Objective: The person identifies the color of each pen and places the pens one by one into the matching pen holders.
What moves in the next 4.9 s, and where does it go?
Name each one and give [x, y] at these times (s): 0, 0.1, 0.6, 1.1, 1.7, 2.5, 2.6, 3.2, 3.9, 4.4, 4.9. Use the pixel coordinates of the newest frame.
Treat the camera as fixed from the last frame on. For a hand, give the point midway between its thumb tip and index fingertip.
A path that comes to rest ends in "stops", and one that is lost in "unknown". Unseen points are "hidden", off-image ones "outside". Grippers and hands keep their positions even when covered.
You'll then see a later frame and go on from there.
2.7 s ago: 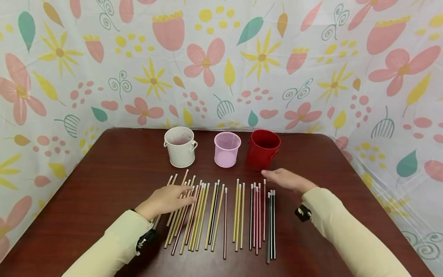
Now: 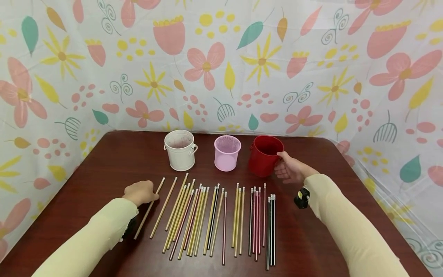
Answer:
yellow pencil with white eraser: [150, 208] [149, 208] [153, 198] [151, 153] [154, 124] [158, 122] [160, 125] [169, 140] stops
left hand: [160, 199] [160, 199] [161, 188] [157, 148] [160, 123] [163, 121] [165, 124] [175, 141] [176, 145] [174, 143] [173, 166]

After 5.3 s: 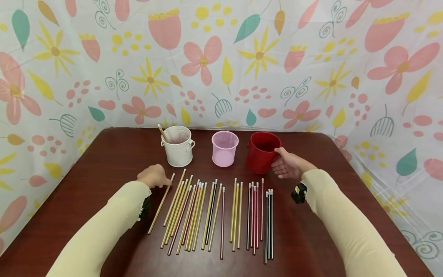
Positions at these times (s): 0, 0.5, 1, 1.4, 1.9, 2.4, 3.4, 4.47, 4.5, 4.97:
yellow pencil with white eraser: [161, 204] [165, 192] [159, 174] [160, 148] [138, 124] [132, 103] [171, 122] [167, 132] [167, 132] [163, 133]
left hand: [174, 184] [177, 186] [175, 168] [168, 144] [143, 118] [134, 94] [177, 116] [174, 126] [174, 127] [173, 134]

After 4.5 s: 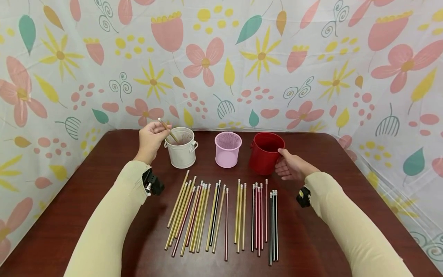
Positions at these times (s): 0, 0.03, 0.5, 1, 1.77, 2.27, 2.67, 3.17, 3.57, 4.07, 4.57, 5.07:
yellow pencil with white eraser: [178, 199] [178, 199] [178, 199] [178, 199] [178, 199] [178, 199] [178, 199] [178, 199] [178, 186] [173, 184] [173, 173] [168, 145]
left hand: [177, 128] [177, 128] [176, 135] [174, 137] [172, 147] unknown

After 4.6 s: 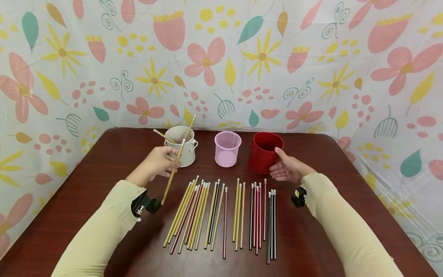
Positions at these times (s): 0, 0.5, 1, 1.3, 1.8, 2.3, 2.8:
yellow pencil with white eraser: [173, 172] [168, 143] [148, 120] [152, 106] [173, 113] [177, 126] [173, 134]
left hand: [188, 160] [175, 134] [155, 110] [160, 98] [181, 106] [186, 123] [185, 135]

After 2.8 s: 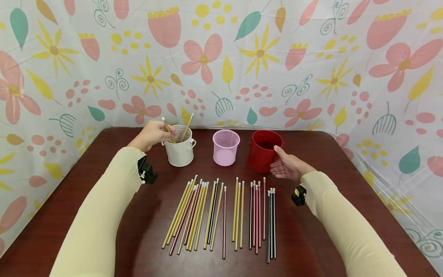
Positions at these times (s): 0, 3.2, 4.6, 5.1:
yellow pencil with white eraser: [176, 215] [177, 186] [167, 127] [165, 110]
left hand: [183, 135] [192, 181] [176, 109] [171, 95]

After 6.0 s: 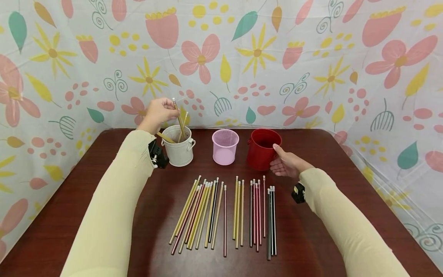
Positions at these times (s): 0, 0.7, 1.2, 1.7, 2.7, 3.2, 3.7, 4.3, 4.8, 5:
yellow pencil with white eraser: [180, 121] [180, 131] [179, 134] [174, 135] [166, 136] stops
yellow pencil with white eraser: [183, 212] [183, 212] [183, 212] [183, 212] [183, 212] [183, 212] [184, 211] [183, 205] [183, 194] [183, 189]
left hand: [185, 112] [187, 128] [188, 131] [181, 134] [171, 143] unknown

